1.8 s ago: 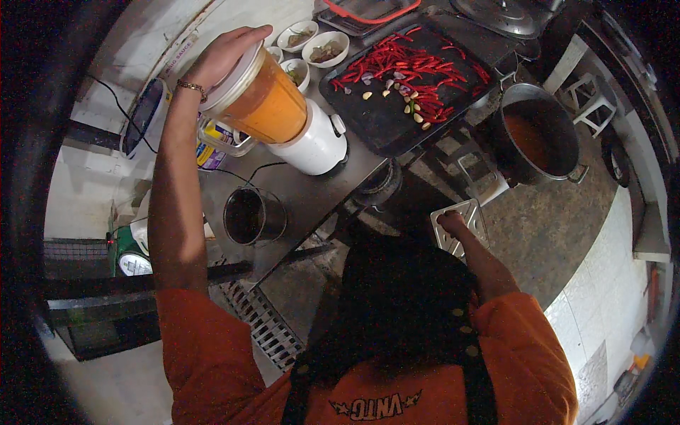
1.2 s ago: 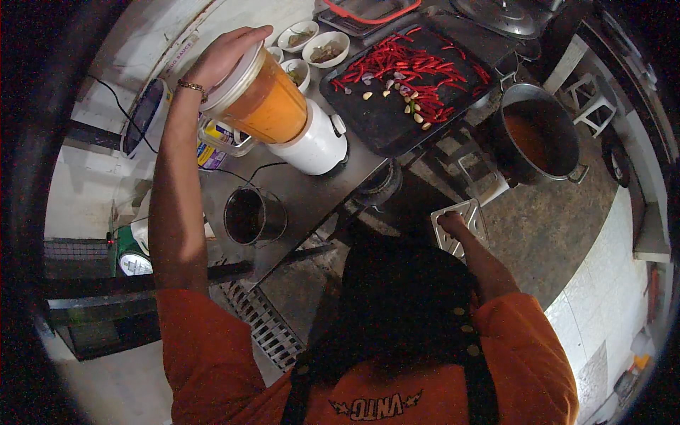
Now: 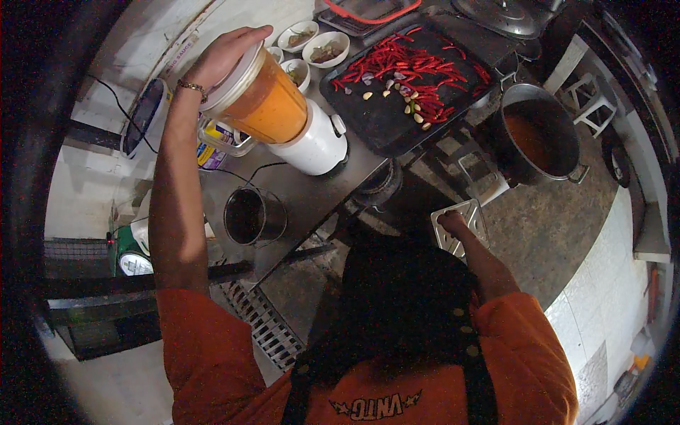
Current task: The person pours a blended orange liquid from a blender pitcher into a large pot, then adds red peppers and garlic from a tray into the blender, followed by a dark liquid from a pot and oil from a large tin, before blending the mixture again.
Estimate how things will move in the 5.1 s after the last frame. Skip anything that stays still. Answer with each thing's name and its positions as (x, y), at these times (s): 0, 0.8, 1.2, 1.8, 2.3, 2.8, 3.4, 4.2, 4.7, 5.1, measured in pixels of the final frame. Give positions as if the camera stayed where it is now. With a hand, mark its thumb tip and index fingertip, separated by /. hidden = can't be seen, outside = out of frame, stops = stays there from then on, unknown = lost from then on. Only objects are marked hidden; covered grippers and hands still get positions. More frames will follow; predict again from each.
left hand: (263, 32)/(268, 34) (266, 30)/(270, 32) (265, 29)/(271, 31) (266, 30)/(271, 32) (268, 28)/(271, 31) (303, 32)/(288, 41) (293, 33)/(278, 40) (275, 33)/(274, 38) (267, 37)/(269, 40) (267, 34)/(274, 35)
right hand: (438, 222)/(440, 220) (438, 221)/(442, 222) (437, 222)/(440, 221) (439, 219)/(441, 221) (443, 223)/(444, 221) (412, 204)/(412, 200) (393, 202)/(395, 199) (438, 224)/(443, 226) (438, 222)/(439, 223) (436, 223)/(437, 226)

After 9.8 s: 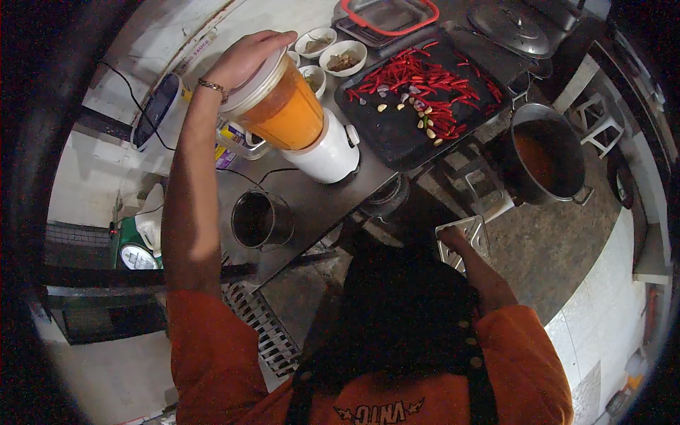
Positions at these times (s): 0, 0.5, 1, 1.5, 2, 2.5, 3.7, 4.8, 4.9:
round translucent blender lid: (255, 80) (255, 80) (255, 80) (255, 80) (255, 80) (255, 80) (241, 76) (284, 5) (350, 9)
left hand: (292, 35)/(291, 41) (292, 32)/(290, 42) (297, 32)/(292, 43) (292, 35)/(295, 41) (294, 32)/(291, 43) (292, 34)/(294, 40) (178, 79)/(193, 65) (249, 121)/(246, 116) (235, 121)/(235, 126)
right hand: (439, 237)/(440, 240) (377, 140)/(378, 150) (351, 124)/(355, 140) (349, 120)/(358, 144) (349, 120)/(361, 138) (349, 122)/(359, 140) (243, 70)/(247, 44) outside outside

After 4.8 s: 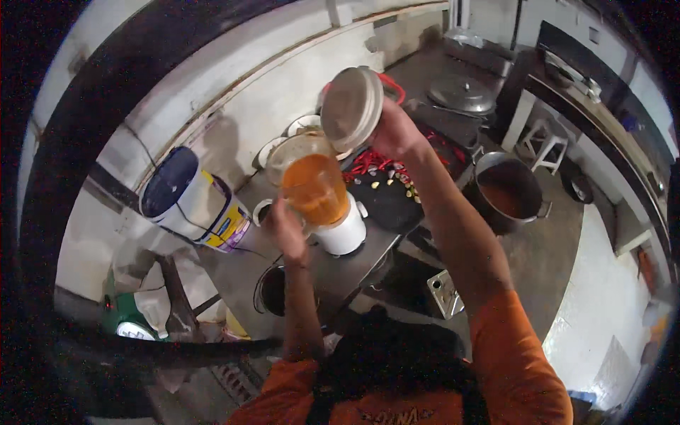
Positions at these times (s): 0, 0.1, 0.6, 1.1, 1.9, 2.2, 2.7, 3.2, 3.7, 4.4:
clear blender pitcher: (311, 183) (309, 182) (348, 154) (480, 192) (484, 190) (487, 187) (493, 178) (508, 166) (513, 163) (516, 170)
round translucent blender lid: (352, 108) (395, 118) (546, 256) (547, 343) (492, 398) (484, 404) (480, 413) (466, 417) (481, 424) (502, 419)
left hand: (289, 201)/(284, 196) (273, 201)/(273, 205) (272, 158)/(275, 199) (457, 167)/(450, 184) (507, 171)/(493, 174) (513, 169)/(503, 170) (519, 187)/(515, 180) (510, 195)/(507, 193) (518, 191)/(515, 187) (539, 179)/(530, 172)
right hand: (365, 96)/(342, 99) (414, 106)/(383, 103) (556, 248)/(547, 233) (564, 345)/(562, 332) (502, 407)/(500, 395) (493, 414)/(492, 401) (488, 424)/(489, 412) outside/(476, 419) (485, 424)/(486, 424) (507, 418)/(509, 418)

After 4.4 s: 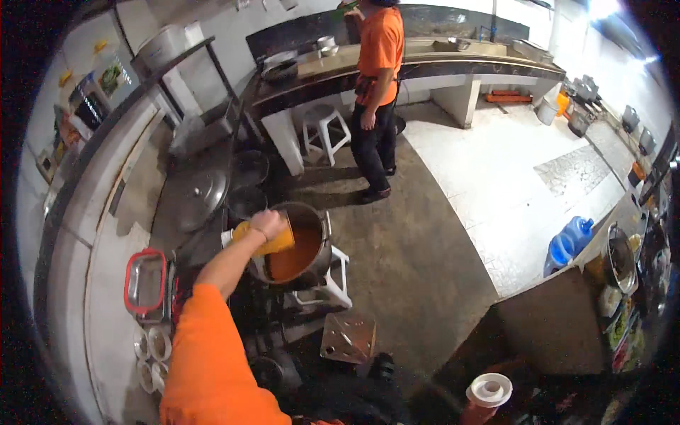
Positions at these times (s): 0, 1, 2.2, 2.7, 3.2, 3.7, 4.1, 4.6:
clear blender pitcher: (263, 235) (164, 317) (146, 399) (153, 393) (153, 406) (151, 403) (153, 402) (155, 407)
round translucent blender lid: (490, 389) (451, 291) (374, 350) (355, 373) (337, 376) (246, 395) (205, 415) outside
left hand: (283, 221)/(273, 223) (125, 339)/(136, 349) (148, 423)/(143, 416) (140, 420)/(139, 413) (148, 422)/outside (146, 423)/outside (148, 423)/outside outside
right hand: (487, 392)/(493, 384) (468, 287)/(459, 277) (408, 327)/(391, 324) (390, 346)/(377, 336) (357, 356)/(356, 334) (286, 356)/(272, 354) (232, 382)/(227, 381) outside/(241, 424)

